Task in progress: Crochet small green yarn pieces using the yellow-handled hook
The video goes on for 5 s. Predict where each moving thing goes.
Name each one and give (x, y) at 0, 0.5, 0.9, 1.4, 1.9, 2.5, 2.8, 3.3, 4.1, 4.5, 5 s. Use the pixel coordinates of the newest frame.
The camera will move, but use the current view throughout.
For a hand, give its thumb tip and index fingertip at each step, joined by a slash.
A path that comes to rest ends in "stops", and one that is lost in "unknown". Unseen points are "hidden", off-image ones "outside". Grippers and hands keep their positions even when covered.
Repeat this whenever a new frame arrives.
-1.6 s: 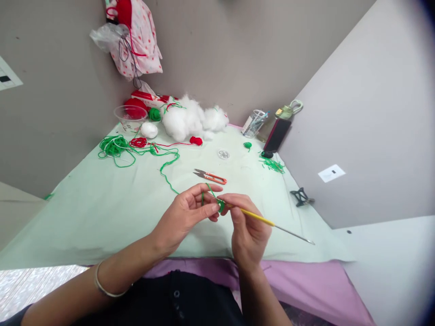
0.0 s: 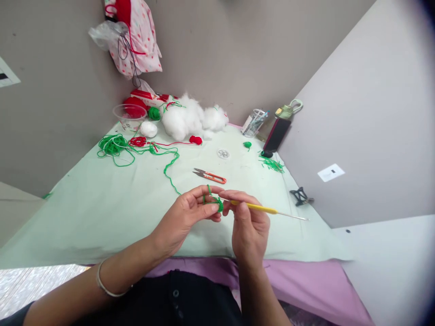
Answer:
yellow-handled crochet hook: (259, 208) (259, 210) (260, 210) (247, 211) (245, 207) (245, 205) (246, 207) (245, 213) (257, 202) (242, 246) (250, 228)
small green crochet piece with working yarn: (220, 206) (220, 206) (220, 207) (220, 209) (224, 209) (222, 200) (218, 197) (215, 197) (214, 203) (216, 200) (218, 204)
left hand: (223, 203)/(224, 192) (221, 201)/(222, 192) (219, 201)/(222, 190) (221, 204)/(223, 189) (219, 202)/(220, 195) (213, 189)/(212, 182) (216, 193)/(216, 176) (215, 195)/(213, 171) (214, 199)/(218, 174) (217, 198)/(219, 181) (223, 200)/(222, 180)
right hand: (239, 201)/(229, 197) (242, 202)/(231, 200) (238, 204)/(228, 201) (221, 205)/(226, 205) (224, 206)/(230, 206) (225, 196)/(229, 195) (221, 195)/(227, 193) (223, 199)/(223, 193) (243, 197)/(229, 199) (225, 212)/(218, 203) (222, 208)/(215, 200)

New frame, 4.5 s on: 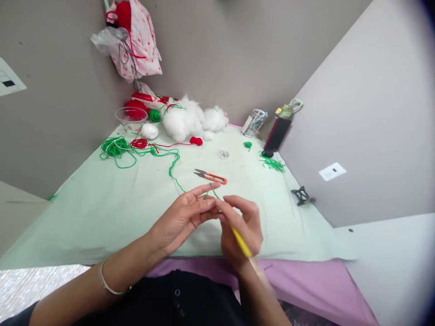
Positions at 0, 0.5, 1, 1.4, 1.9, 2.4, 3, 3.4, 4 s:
yellow-handled crochet hook: (243, 244) (250, 227) (255, 215) (255, 232) (264, 212) (257, 211) (224, 240) (271, 203) (233, 164)
small green crochet piece with working yarn: (216, 200) (219, 204) (220, 203) (217, 203) (222, 202) (220, 200) (215, 194) (214, 192) (203, 166)
left hand: (218, 198)/(220, 180) (223, 200)/(222, 180) (223, 202)/(225, 179) (220, 202)/(222, 177) (224, 201)/(226, 183) (221, 195)/(223, 179) (219, 192)/(217, 177) (215, 189)/(221, 176) (207, 155)/(202, 161)
right hand: (226, 211)/(219, 203) (223, 208)/(215, 200) (234, 200)/(224, 198) (228, 210)/(218, 204) (235, 201)/(224, 197) (235, 199)/(226, 197) (218, 209)/(208, 201) (244, 195)/(234, 192) (212, 165)/(205, 155)

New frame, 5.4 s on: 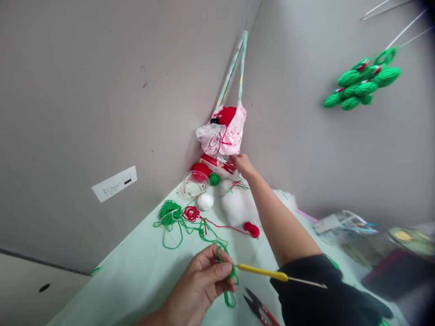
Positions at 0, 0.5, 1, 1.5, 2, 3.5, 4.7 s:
yellow-handled crochet hook: (264, 272) (279, 309) (271, 308) (261, 301) (259, 307) hidden hidden
small green crochet piece with working yarn: (232, 283) (243, 311) (243, 318) (241, 312) (244, 314) hidden hidden
left hand: (235, 264)/(225, 264) (250, 292)/(237, 282) (241, 289)/(236, 284) (236, 280)/(231, 274) (238, 282)/(232, 277) unknown
right hand: (224, 156)/(226, 155) (285, 235)/(273, 222) outside outside unknown

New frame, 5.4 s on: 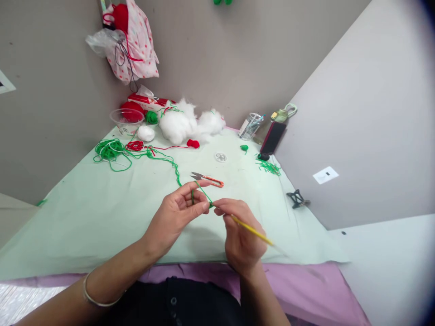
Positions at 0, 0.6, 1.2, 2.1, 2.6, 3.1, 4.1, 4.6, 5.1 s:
yellow-handled crochet hook: (254, 232) (251, 228) (249, 218) (259, 208) (260, 214) (251, 219) (251, 224) (253, 205) (229, 245)
right hand: (227, 214)/(218, 210) (223, 213)/(216, 208) (224, 206)/(216, 202) (236, 205)/(225, 203) (231, 206)/(221, 203) (226, 206)/(218, 201) (226, 209)/(216, 202) (234, 201)/(224, 202) (219, 216)/(210, 209)

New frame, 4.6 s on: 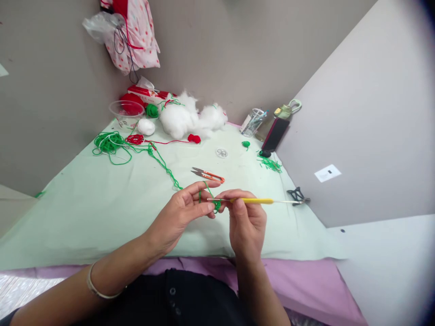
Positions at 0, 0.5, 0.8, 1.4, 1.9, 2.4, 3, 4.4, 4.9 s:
yellow-handled crochet hook: (256, 201) (231, 241) (257, 207) (265, 207) (248, 232) (227, 235) (258, 203) (233, 231) (264, 208)
small green crochet piece with working yarn: (217, 206) (215, 200) (216, 204) (214, 205) (214, 204) (212, 199) (217, 203) (208, 202) (216, 202)
left hand: (218, 201)/(221, 183) (217, 197)/(217, 182) (217, 199)/(219, 183) (216, 197)/(216, 184) (214, 198)/(216, 186) (218, 198)/(219, 185) (218, 201)/(220, 187) (215, 206)/(218, 192) (216, 201)/(219, 187)
right hand: (236, 197)/(226, 197) (221, 212)/(212, 204) (236, 200)/(226, 198) (241, 203)/(229, 203) (226, 210)/(216, 203) (219, 208)/(212, 200) (239, 198)/(230, 198) (219, 210)/(208, 207) (240, 201)/(230, 201)

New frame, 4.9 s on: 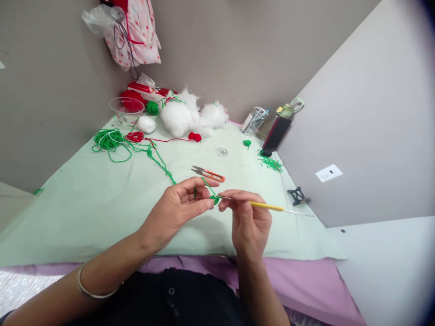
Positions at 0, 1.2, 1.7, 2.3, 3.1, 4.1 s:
yellow-handled crochet hook: (265, 206) (265, 221) (265, 221) (240, 245) (264, 214) (236, 238)
small green crochet piece with working yarn: (216, 200) (211, 197) (212, 198) (209, 197) (213, 197) (204, 200)
left hand: (216, 200)/(220, 186) (209, 200)/(216, 187) (208, 200)/(218, 189) (209, 197)/(213, 183) (212, 197)/(214, 181) (201, 199)/(208, 199)
right hand: (241, 200)/(231, 199) (236, 208)/(227, 204) (234, 207)/(224, 205) (219, 214)/(211, 207) (237, 203)/(228, 199) (214, 213)/(204, 209)

